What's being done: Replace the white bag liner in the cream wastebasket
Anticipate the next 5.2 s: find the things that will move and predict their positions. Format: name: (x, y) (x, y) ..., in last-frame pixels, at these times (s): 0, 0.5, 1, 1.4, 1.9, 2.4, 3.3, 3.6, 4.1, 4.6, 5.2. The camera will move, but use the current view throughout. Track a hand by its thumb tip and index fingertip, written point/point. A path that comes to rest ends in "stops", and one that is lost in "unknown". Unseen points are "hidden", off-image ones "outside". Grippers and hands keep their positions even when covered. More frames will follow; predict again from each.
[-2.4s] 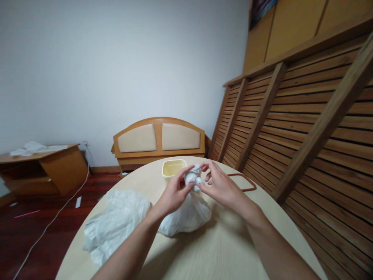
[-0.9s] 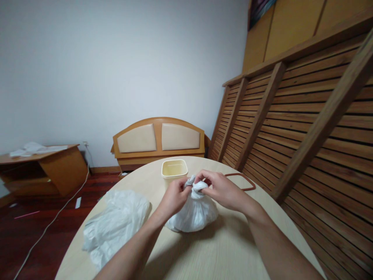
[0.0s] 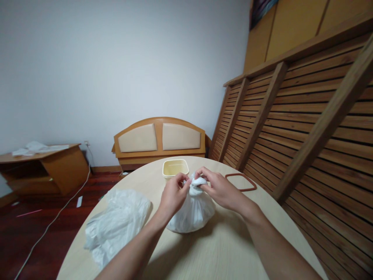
knotted white plastic bag: (192, 210) (195, 211) (194, 208) (195, 207) (195, 206) (195, 205) (190, 208) (193, 212) (201, 226) (214, 225) (218, 224)
left hand: (192, 179)/(192, 183) (202, 187)/(198, 181) (196, 180)/(191, 180) (195, 181)/(192, 175) (198, 181)/(191, 178) (200, 182)/(195, 173) (197, 179)/(191, 174) (201, 186)/(198, 179) (195, 207)/(195, 198) (214, 241)/(211, 202) (203, 248)/(204, 195)
right hand: (201, 184)/(194, 181) (199, 182)/(196, 177) (198, 180)/(190, 179) (198, 180)/(193, 180) (197, 180)/(195, 184) (199, 180)/(202, 179) (194, 180)/(192, 182) (201, 180)/(200, 180) (204, 222)/(192, 198) (218, 215)/(206, 190) (204, 215)/(203, 202)

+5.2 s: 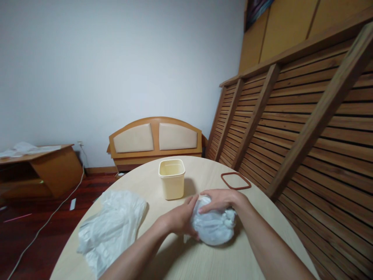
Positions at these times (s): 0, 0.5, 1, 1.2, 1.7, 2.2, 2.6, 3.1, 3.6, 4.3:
knotted white plastic bag: (213, 222) (212, 215) (210, 218) (210, 222) (212, 213) (207, 217) (207, 222) (208, 223) (230, 206) (254, 199)
left hand: (199, 246)/(200, 194) (198, 223)/(205, 195) (195, 207)/(192, 210) (193, 213)/(189, 216) (192, 222)/(193, 224) (198, 231)/(190, 201) (201, 239)/(196, 210) (196, 227)/(195, 203) (190, 224)/(191, 213) (188, 227)/(189, 217)
right hand: (200, 214)/(199, 201) (204, 217)/(194, 195) (199, 227)/(192, 197) (193, 223)/(190, 212) (198, 230)/(195, 200) (202, 233)/(197, 200) (204, 245)/(198, 197) (205, 247)/(195, 204) (216, 205)/(224, 194) (233, 189)/(250, 184)

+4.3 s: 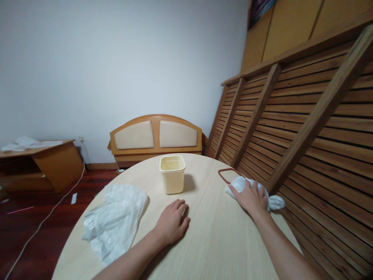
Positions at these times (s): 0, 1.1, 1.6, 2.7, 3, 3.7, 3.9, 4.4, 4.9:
empty white plastic bag liner: (115, 219) (149, 231) (158, 235) (183, 221) (179, 218) (183, 218) (182, 218) (185, 220) (184, 215)
left hand: (187, 218)/(188, 209) (166, 211)/(171, 198) (165, 212)/(168, 199) (174, 195)/(170, 202) (171, 191)/(166, 197) (166, 200)/(174, 196) (160, 195)/(167, 195) (173, 206)/(175, 201) (164, 192)/(166, 195)
right hand: (231, 184)/(247, 181) (199, 201)/(199, 193) (185, 224)/(178, 209) (200, 220)/(198, 216) (205, 193)/(205, 195) (209, 194)/(204, 193) (207, 196)/(205, 197) (207, 201)/(207, 198) (208, 186)/(207, 190)

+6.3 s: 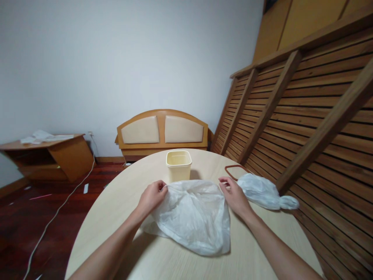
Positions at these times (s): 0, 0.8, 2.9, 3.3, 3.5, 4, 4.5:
empty white plastic bag liner: (192, 215) (195, 227) (207, 191) (208, 194) (205, 196) (199, 204) (201, 204)
left hand: (166, 187)/(166, 191) (180, 205)/(179, 198) (166, 180)/(159, 168) (175, 190)/(175, 181) (164, 182)/(166, 182) (181, 198)/(181, 184) (177, 210)/(184, 202)
right hand: (218, 183)/(218, 180) (194, 240)/(189, 193) unknown

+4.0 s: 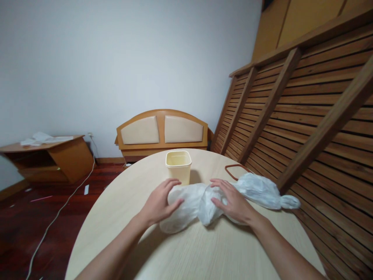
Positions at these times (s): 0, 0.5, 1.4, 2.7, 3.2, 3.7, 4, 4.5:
empty white plastic bag liner: (199, 205) (201, 204) (209, 170) (219, 154) (217, 162) (206, 170) (210, 169) (217, 172)
left hand: (181, 199)/(181, 184) (177, 211)/(184, 202) (171, 160)/(171, 160) (184, 169)/(183, 166) (193, 172)/(190, 171) (202, 182)/(203, 188) (195, 179)/(190, 162) (199, 179)/(201, 178)
right hand: (212, 198)/(208, 188) (204, 209)/(200, 189) (218, 158)/(217, 152) unknown

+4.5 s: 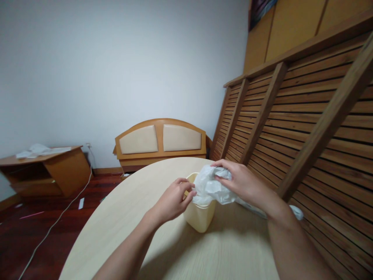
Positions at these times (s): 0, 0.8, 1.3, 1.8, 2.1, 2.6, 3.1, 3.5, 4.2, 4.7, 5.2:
empty white plastic bag liner: (213, 184) (211, 188) (207, 193) (204, 209) (204, 208) (213, 204) (207, 209) (198, 195) (201, 198) (196, 208) (200, 200)
left hand: (196, 192)/(198, 190) (193, 187)/(195, 189) (194, 186)/(192, 187) (168, 165)/(164, 170) (171, 166)/(168, 171) (181, 180)/(179, 179) (177, 186)/(176, 185) (168, 168)/(163, 172) (175, 173)/(174, 170) (179, 176)/(177, 181) (178, 178)/(176, 182)
right hand: (217, 175)/(209, 167) (212, 177)/(206, 169) (199, 179)/(197, 168) (212, 189)/(210, 180) (214, 195)/(215, 195) (222, 164)/(221, 166) (217, 191)/(211, 184) (222, 161)/(221, 156) (218, 163)/(227, 153) (203, 181)/(206, 177) (221, 165)/(219, 163)

